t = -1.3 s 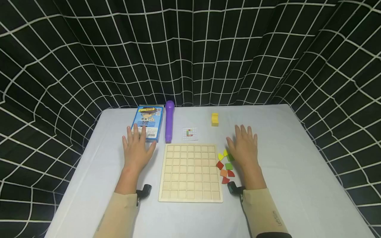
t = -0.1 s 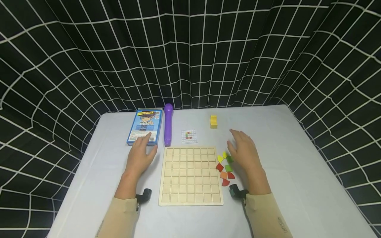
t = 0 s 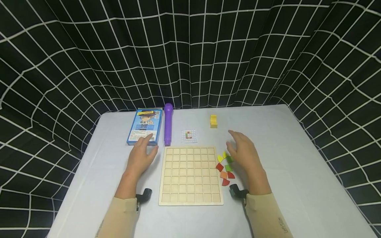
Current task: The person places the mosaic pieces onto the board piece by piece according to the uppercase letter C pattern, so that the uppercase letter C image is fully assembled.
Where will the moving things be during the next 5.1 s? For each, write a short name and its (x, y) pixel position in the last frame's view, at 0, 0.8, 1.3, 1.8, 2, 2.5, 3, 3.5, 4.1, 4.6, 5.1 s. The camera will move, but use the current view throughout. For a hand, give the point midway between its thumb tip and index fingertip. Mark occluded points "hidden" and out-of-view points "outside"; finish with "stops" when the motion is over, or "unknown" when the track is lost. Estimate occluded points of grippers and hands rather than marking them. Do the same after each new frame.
yellow quarter-circle tile: (224, 155) (224, 155) (225, 155) (229, 151) (231, 151) (231, 150) (228, 143) (214, 142) (197, 151) (197, 156) (196, 157)
left hand: (158, 140) (169, 151) stops
right hand: (232, 137) (229, 154) (228, 156) (233, 153) (235, 153) (234, 151) (230, 144) (217, 143) (199, 153) (199, 157) (199, 157)

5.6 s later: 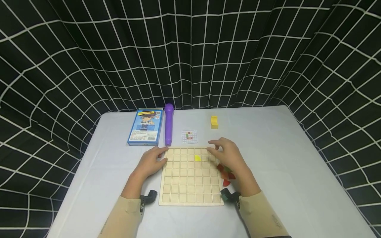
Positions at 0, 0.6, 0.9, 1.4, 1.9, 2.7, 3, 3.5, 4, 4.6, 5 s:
red square tile: (220, 168) (220, 168) (220, 168) (220, 167) (219, 156) (202, 150) (197, 152) (191, 158) stops
right hand: (212, 147) (227, 156) (227, 166) (225, 169) (224, 159) (206, 150) (200, 153) (195, 158) (194, 159) (204, 150) (217, 149)

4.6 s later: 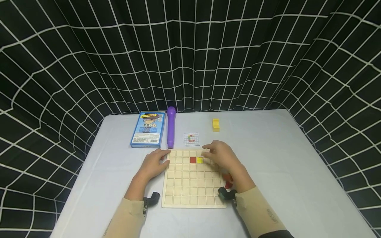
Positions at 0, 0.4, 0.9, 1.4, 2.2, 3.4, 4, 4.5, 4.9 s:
yellow quarter-circle tile: (223, 158) (223, 158) (224, 158) (222, 156) (224, 156) (208, 145) (190, 149) (185, 158) (186, 160)
right hand: (206, 152) (219, 151) (227, 159) (227, 158) (228, 158) (214, 145) (195, 149) (189, 159) (190, 161)

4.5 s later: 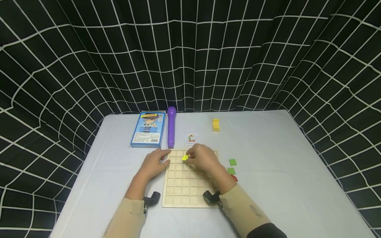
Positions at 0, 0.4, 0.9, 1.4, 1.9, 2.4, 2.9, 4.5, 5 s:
green square tile: (233, 162) (233, 162) (233, 162) (233, 162) (233, 162) (233, 162) (233, 162) (219, 153) (201, 158)
right hand: (189, 158) (191, 161) (192, 161) (192, 159) (204, 153) (222, 152) (236, 158) (224, 155) (206, 159)

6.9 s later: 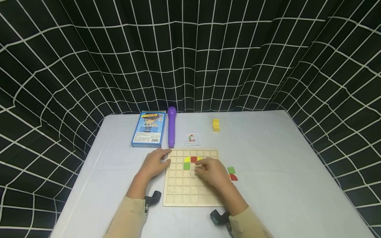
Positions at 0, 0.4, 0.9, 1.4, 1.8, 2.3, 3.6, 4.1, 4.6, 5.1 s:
green square tile: (232, 171) (232, 171) (232, 171) (232, 169) (230, 160) (217, 155) (187, 173) stops
right hand: (199, 168) (218, 167) (237, 170) (238, 171) (236, 162) (223, 157) (192, 174) (191, 175) (193, 175) (205, 171)

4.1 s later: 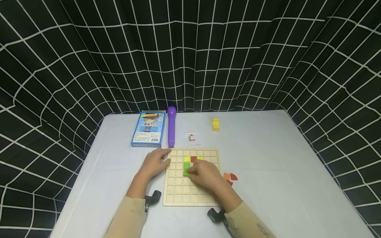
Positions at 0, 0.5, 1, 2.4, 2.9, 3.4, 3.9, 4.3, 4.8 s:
red quarter-circle tile: (230, 183) (230, 183) hidden (230, 183) (229, 182) (230, 175) (210, 172) (192, 177) (187, 182)
right hand: (191, 174) (193, 175) (205, 171) (232, 184) (232, 185) (235, 179) (217, 175) (197, 179) (193, 183)

